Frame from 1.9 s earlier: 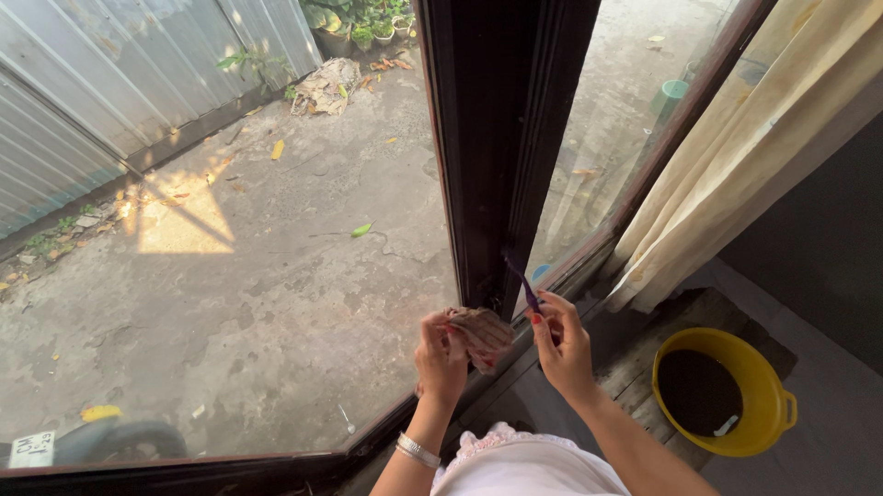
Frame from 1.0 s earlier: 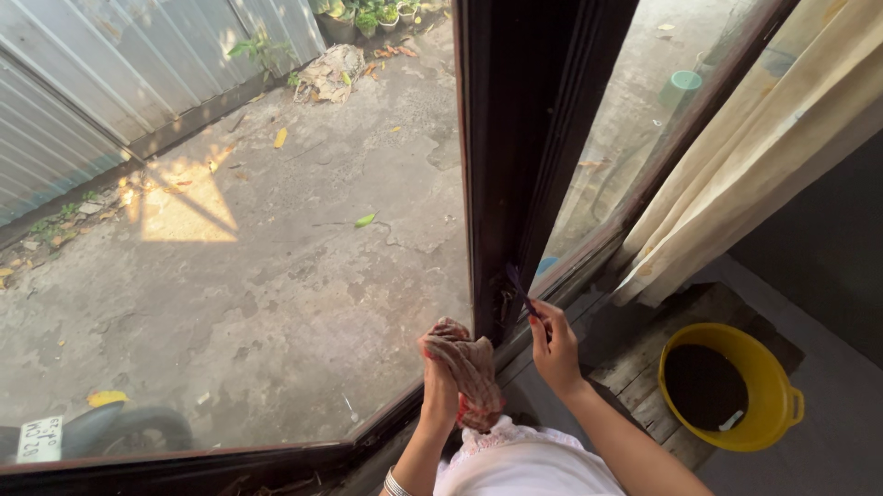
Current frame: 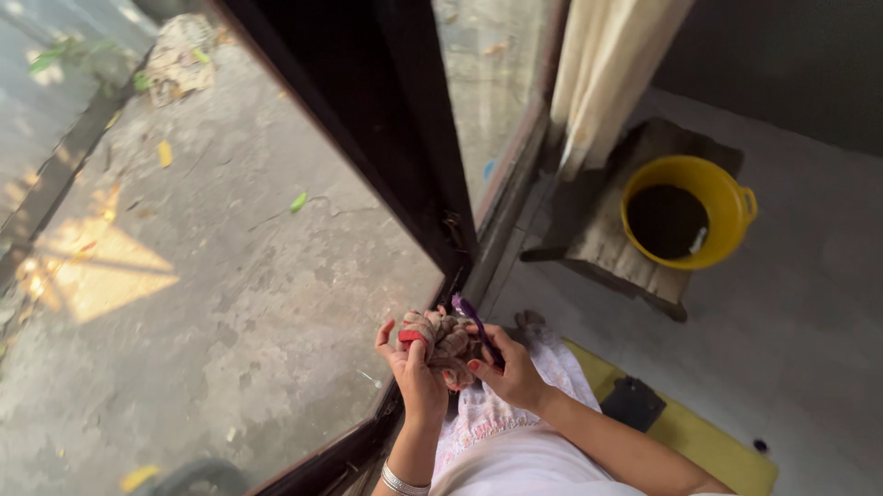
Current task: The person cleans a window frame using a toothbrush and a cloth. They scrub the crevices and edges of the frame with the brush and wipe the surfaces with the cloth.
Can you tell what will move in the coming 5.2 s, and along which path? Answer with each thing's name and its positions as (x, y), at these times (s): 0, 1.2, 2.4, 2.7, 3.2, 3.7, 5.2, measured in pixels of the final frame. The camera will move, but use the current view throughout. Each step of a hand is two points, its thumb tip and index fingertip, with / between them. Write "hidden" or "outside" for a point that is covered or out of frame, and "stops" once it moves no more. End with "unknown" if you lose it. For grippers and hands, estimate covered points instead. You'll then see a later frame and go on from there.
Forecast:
purple toothbrush: (481, 332) (474, 382) (481, 374) (477, 384) (481, 399) (486, 418) (448, 489)
red and brown checked cloth: (441, 344) (513, 319) (499, 298) (504, 296) (499, 299) (483, 363) (438, 422)
left hand: (422, 342)/(393, 322) (501, 333)/(496, 314) (486, 366)/(475, 353) (483, 377)/(468, 365) (484, 401)/(482, 380) (495, 420)/(492, 408) (460, 491)/(452, 480)
right hand: (470, 365)/(472, 334) (545, 295)/(525, 269) (489, 314)/(500, 297) (496, 319)/(509, 301) (495, 317)/(502, 299) (474, 385)/(470, 380) (439, 440)/(426, 451)

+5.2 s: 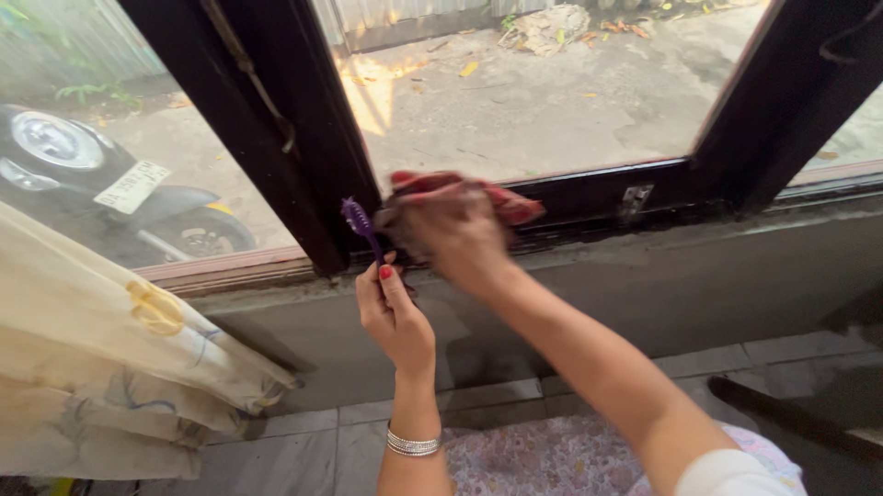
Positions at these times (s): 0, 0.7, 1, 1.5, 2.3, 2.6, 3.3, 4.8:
purple toothbrush: (378, 249) (404, 247) (388, 248) (359, 249) (371, 242) (366, 244) (415, 246) (569, 257)
red and brown checked cloth: (453, 207) (577, 193) (439, 209) (467, 214) (471, 215) (471, 212) (557, 209) (664, 225)
left hand: (385, 268)/(393, 258) (411, 266)/(417, 254) (394, 269)/(402, 260) (366, 263)/(369, 253) (375, 262)/(377, 252) (373, 264)/(376, 253) (419, 261)/(430, 256) (573, 281)/(573, 274)
right hand: (429, 239)/(407, 207) (543, 214)/(563, 179) (408, 251)/(390, 209) (448, 253)/(414, 222) (459, 241)/(432, 220) (443, 251)/(416, 221) (543, 247)/(523, 215) (672, 173)/(683, 172)

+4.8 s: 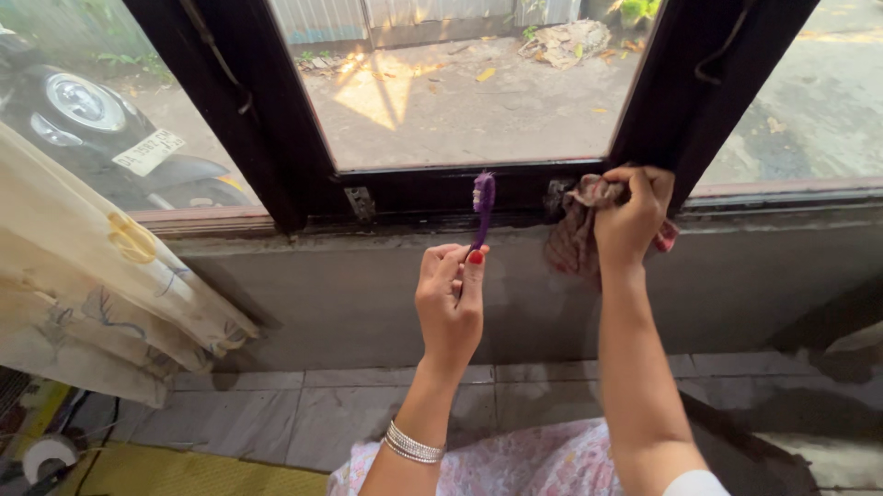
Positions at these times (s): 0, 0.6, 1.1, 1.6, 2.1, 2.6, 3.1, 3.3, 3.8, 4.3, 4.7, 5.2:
purple toothbrush: (481, 233) (461, 230) (463, 225) (460, 225) (451, 227) (427, 237) (444, 237) (456, 233) (462, 234) (453, 234) (459, 236) (463, 236)
red and brown checked cloth: (593, 225) (595, 236) (588, 234) (588, 238) (584, 241) (604, 244) (608, 240) (608, 236) (609, 236) (611, 236) (604, 242) (598, 244)
left hand: (480, 252)/(485, 249) (459, 250)/(465, 242) (464, 243)/(470, 237) (460, 241)/(468, 236) (451, 244)/(460, 239) (426, 258)/(434, 250) (444, 258)/(451, 250) (454, 256)/(461, 247) (460, 254)/(466, 247) (452, 255)/(458, 247) (457, 256)/(463, 249) (459, 256)/(466, 252)
right hand: (604, 179)/(611, 178) (599, 176)/(603, 175) (578, 176)/(590, 172) (589, 176)/(588, 169) (584, 176)/(587, 170) (638, 227)/(643, 228) (591, 227)/(595, 195) (583, 231)/(584, 202) (584, 237)/(575, 207) (593, 235)/(592, 198) (602, 222)/(602, 206) (586, 228)/(583, 216)

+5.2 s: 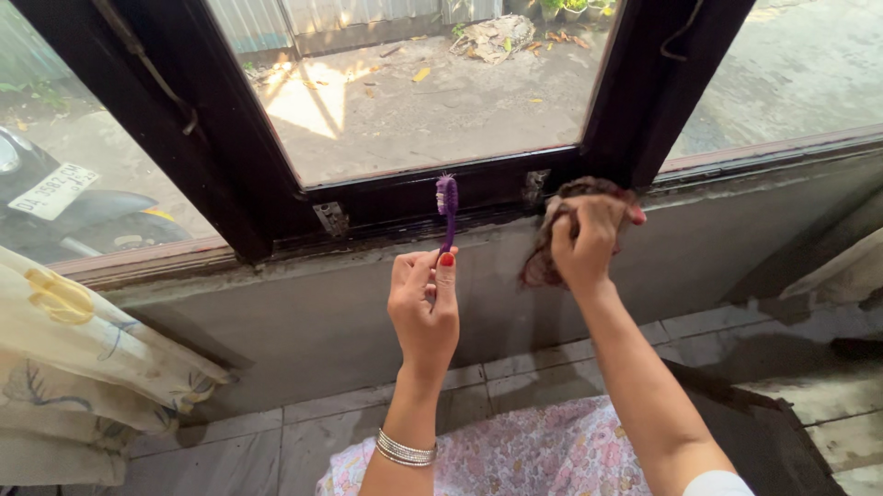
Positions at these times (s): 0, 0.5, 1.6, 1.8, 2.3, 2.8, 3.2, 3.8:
red and brown checked cloth: (574, 226) (555, 224) (541, 234) (541, 232) (542, 231) (544, 235) (523, 240) (632, 223)
right hand: (561, 211)/(557, 200) (524, 220)/(517, 192) (506, 229)/(530, 208) (510, 224)/(530, 212) (510, 217)/(526, 205) (512, 218)/(514, 205) (516, 214)/(508, 208) (646, 191)/(657, 196)

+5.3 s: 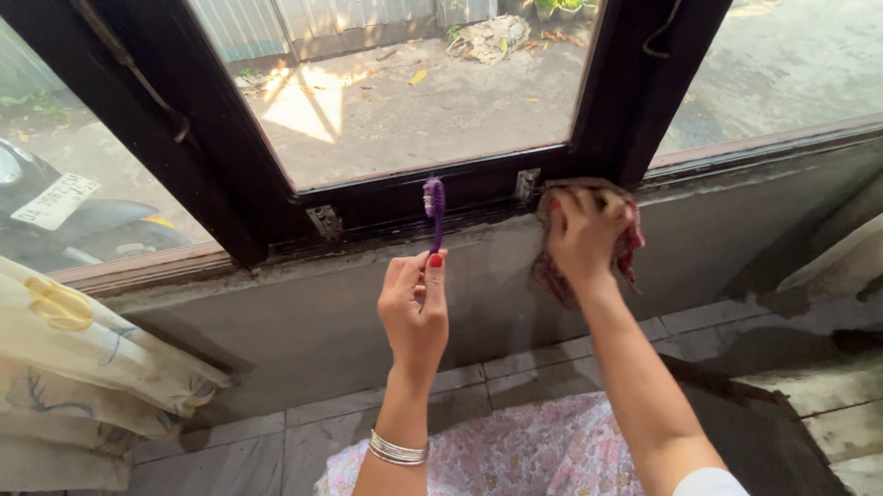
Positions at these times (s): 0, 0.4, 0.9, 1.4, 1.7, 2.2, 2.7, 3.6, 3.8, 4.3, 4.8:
purple toothbrush: (437, 234) (431, 231) (359, 245) (245, 264) (247, 263) (292, 249) (233, 262) (276, 252) (239, 270) (229, 270) (209, 271)
red and brown checked cloth: (586, 234) (576, 238) (521, 234) (419, 256) (425, 252) (427, 259) (379, 265) (402, 262) (416, 264) (359, 277) (357, 274)
left hand: (439, 257)/(444, 250) (433, 255)/(438, 248) (361, 269)/(369, 259) (250, 287)/(268, 278) (253, 287)/(270, 278) (296, 273)/(309, 264) (242, 286)/(264, 275) (281, 270)/(282, 269) (247, 282)/(243, 285) (235, 287)/(234, 285) (214, 290)/(218, 286)
right hand: (559, 209)/(559, 198) (553, 215)/(553, 213) (459, 225)/(454, 215) (360, 247)/(348, 226) (358, 249)/(356, 217) (355, 244)/(350, 224) (305, 269)/(294, 236) (356, 262)/(341, 245) (360, 264)/(343, 244) (283, 270)/(273, 248) (276, 267)/(271, 239)

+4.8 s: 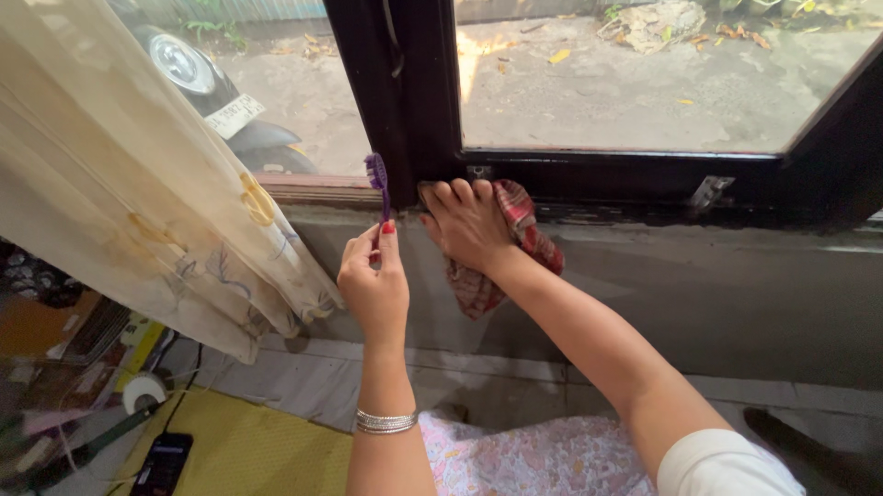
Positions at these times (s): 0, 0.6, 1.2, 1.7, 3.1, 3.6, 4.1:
purple toothbrush: (385, 208) (410, 210) (423, 209) (427, 205) (452, 200) (457, 199) (469, 204)
red and brown checked cloth: (497, 245) (498, 248) (500, 247) (498, 236) (490, 221) (494, 222) (565, 226)
left hand: (387, 226)/(386, 224) (413, 230)/(409, 229) (426, 229)/(422, 228) (429, 226)/(426, 224) (451, 221)/(446, 220) (457, 219)/(453, 218) (471, 225)/(468, 223)
right hand: (426, 220)/(428, 193) (430, 220)/(430, 192) (457, 216)/(447, 196) (463, 184)/(464, 155) (474, 184)/(458, 153) (464, 180)/(465, 151) (594, 176)/(591, 161)

